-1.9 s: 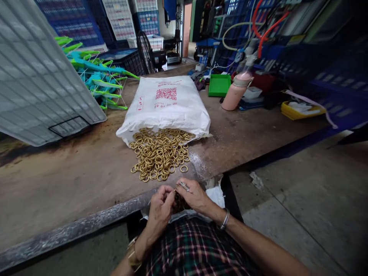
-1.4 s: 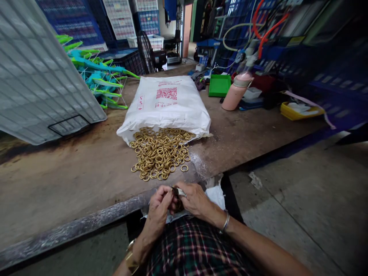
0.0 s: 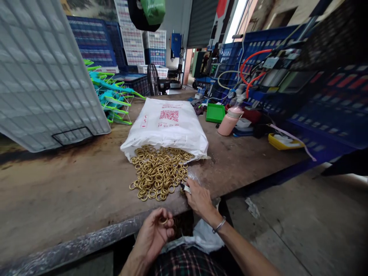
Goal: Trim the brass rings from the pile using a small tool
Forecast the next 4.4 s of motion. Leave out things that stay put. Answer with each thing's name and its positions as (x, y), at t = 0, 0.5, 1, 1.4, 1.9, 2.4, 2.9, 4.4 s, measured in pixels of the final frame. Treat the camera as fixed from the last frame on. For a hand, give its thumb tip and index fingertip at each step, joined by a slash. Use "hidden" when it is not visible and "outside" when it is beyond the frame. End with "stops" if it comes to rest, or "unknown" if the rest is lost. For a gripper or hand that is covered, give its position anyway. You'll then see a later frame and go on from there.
small trimming knife: (186, 188) (178, 200) (177, 200) (172, 209) (171, 209) (170, 211) (170, 211) (174, 200)
brass ring: (177, 195) (168, 204) (167, 207) (167, 207) (166, 207) (166, 208) (165, 209) hidden
left hand: (165, 208)/(164, 215) (168, 204)/(169, 211) (168, 208)/(169, 214) (167, 207)/(168, 215) (168, 208)/(168, 216) (168, 207)/(169, 213) (168, 209)/(167, 216) (163, 201)/(164, 202)
right hand: (188, 189)/(186, 185) (170, 201)/(172, 205) (171, 200)/(172, 208) (176, 213)/(171, 213) (177, 215)/(171, 212) (176, 214)/(171, 212) (175, 212)/(170, 210) (173, 201)/(170, 200)

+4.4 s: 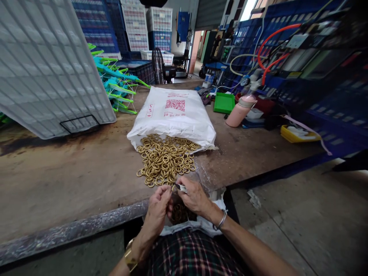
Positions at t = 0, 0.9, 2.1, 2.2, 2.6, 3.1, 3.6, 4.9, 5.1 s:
small trimming knife: (181, 187) (182, 186) (175, 195) (179, 189) (182, 177) (185, 179) (184, 190) (175, 199) (180, 190)
brass ring: (174, 188) (172, 193) (170, 197) (177, 203) (166, 199) (167, 208) hidden hidden hidden
brass ring: hidden hidden (179, 178) (179, 178) (177, 182) (175, 186) (173, 191) (171, 198) (176, 204)
left hand: (171, 188)/(171, 189) (176, 192)/(175, 197) (174, 200)/(171, 208) (176, 203)/(174, 212) (171, 196)/(171, 203) (168, 195)/(168, 200) (172, 191)/(173, 197) (172, 196)/(170, 203) (178, 203)/(174, 213)
right hand: (180, 189)/(176, 188) (172, 187)/(175, 196) (180, 200)/(175, 196) (184, 195)/(179, 191) (182, 178)/(183, 177) (190, 182)/(185, 178) (177, 189)/(176, 192) (180, 203)/(174, 201) (185, 196)/(180, 192)

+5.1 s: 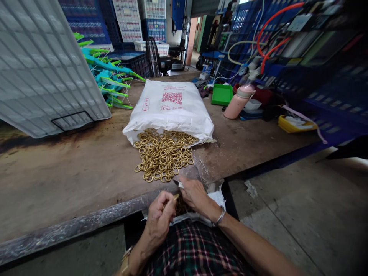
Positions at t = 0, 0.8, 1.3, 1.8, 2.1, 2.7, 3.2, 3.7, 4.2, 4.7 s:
small trimming knife: (179, 184) (188, 162) (189, 149) (205, 161) (245, 164) (220, 167) (203, 169) (194, 158) (194, 170) (187, 180)
brass ring: (175, 197) (163, 205) hidden hidden hidden hidden hidden hidden hidden hidden
brass ring: hidden hidden hidden hidden hidden hidden hidden hidden (186, 181) (178, 188)
thin white string: hidden hidden (168, 146) (190, 170) (216, 168) hidden hidden hidden hidden hidden
left hand: (176, 197)/(173, 206) (167, 192)/(168, 191) (168, 190)/(168, 195) (169, 190)/(167, 195) (169, 191)/(168, 195) (172, 199)/(168, 198) (179, 197)/(174, 202) (183, 195)/(177, 201) (182, 188)/(181, 182) (181, 187)/(179, 192)
right hand: (184, 189)/(179, 186) (180, 164)/(185, 169) (179, 148)/(179, 151) (196, 165)/(201, 169) (232, 166)/(235, 172) unknown

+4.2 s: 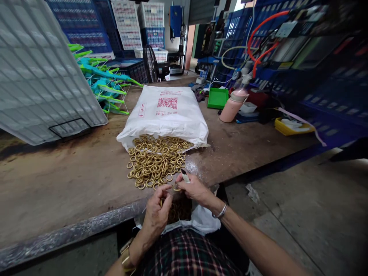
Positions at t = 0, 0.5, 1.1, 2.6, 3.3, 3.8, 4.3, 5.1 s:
small trimming knife: (185, 176) (178, 186) (172, 197) (175, 175) (173, 189) (172, 186) (169, 195) (167, 173)
brass ring: (177, 188) (169, 195) (167, 195) (155, 209) hidden hidden hidden hidden
brass ring: hidden hidden hidden hidden (163, 190) (164, 194) (162, 194) (156, 206)
left hand: (172, 195)/(172, 188) (171, 194)/(170, 199) (166, 195)/(166, 202) (158, 196)/(157, 198) (162, 191)/(162, 198) (164, 194)/(165, 199) (163, 192)/(163, 200) (158, 196)/(160, 200)
right hand: (178, 184)/(177, 184) (170, 190)/(172, 195) (175, 199)/(172, 200) (178, 178)/(176, 175) (167, 188)/(166, 191) (166, 186)/(169, 194) (173, 198)/(167, 196) (171, 175)/(165, 169)

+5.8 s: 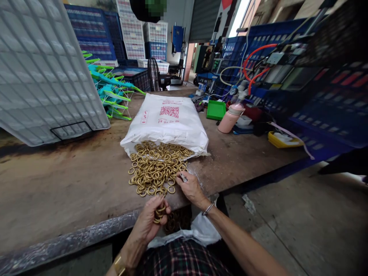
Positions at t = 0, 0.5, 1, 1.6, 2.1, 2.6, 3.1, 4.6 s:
small trimming knife: (183, 178) (182, 185) (177, 189) (172, 196) (170, 199) (175, 186) (176, 188) (186, 197)
brass ring: hidden (170, 188) (168, 191) (167, 195) (165, 208) hidden hidden hidden
left hand: (165, 196)/(164, 203) (167, 188)/(166, 190) (169, 193)/(170, 199) (168, 193)/(167, 203) (168, 202)/(168, 214) unknown
right hand: (177, 177)/(176, 180) (173, 185)/(171, 187) (169, 188)/(169, 194) (175, 200)/(169, 199) (177, 199)/(171, 191) (174, 190)/(175, 186) (177, 190)/(175, 187) (179, 199)/(183, 206)

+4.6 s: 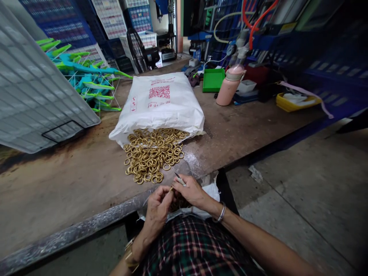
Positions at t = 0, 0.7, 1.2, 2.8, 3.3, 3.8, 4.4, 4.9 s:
small trimming knife: (180, 180) (176, 190) (173, 190) hidden (168, 177) (167, 183) (165, 180) (167, 170)
brass ring: hidden hidden hidden (156, 180) (159, 183) (159, 183) (155, 188) (152, 203)
left hand: (175, 190)/(175, 195) (167, 189)/(170, 195) (167, 189)/(168, 197) (154, 179)/(157, 185) (159, 184)/(161, 189) (156, 183)/(159, 189) (157, 187)/(159, 194) (154, 186)/(157, 189)
right hand: (173, 183)/(177, 189) (177, 191)/(173, 194) (177, 193)/(173, 191) unknown

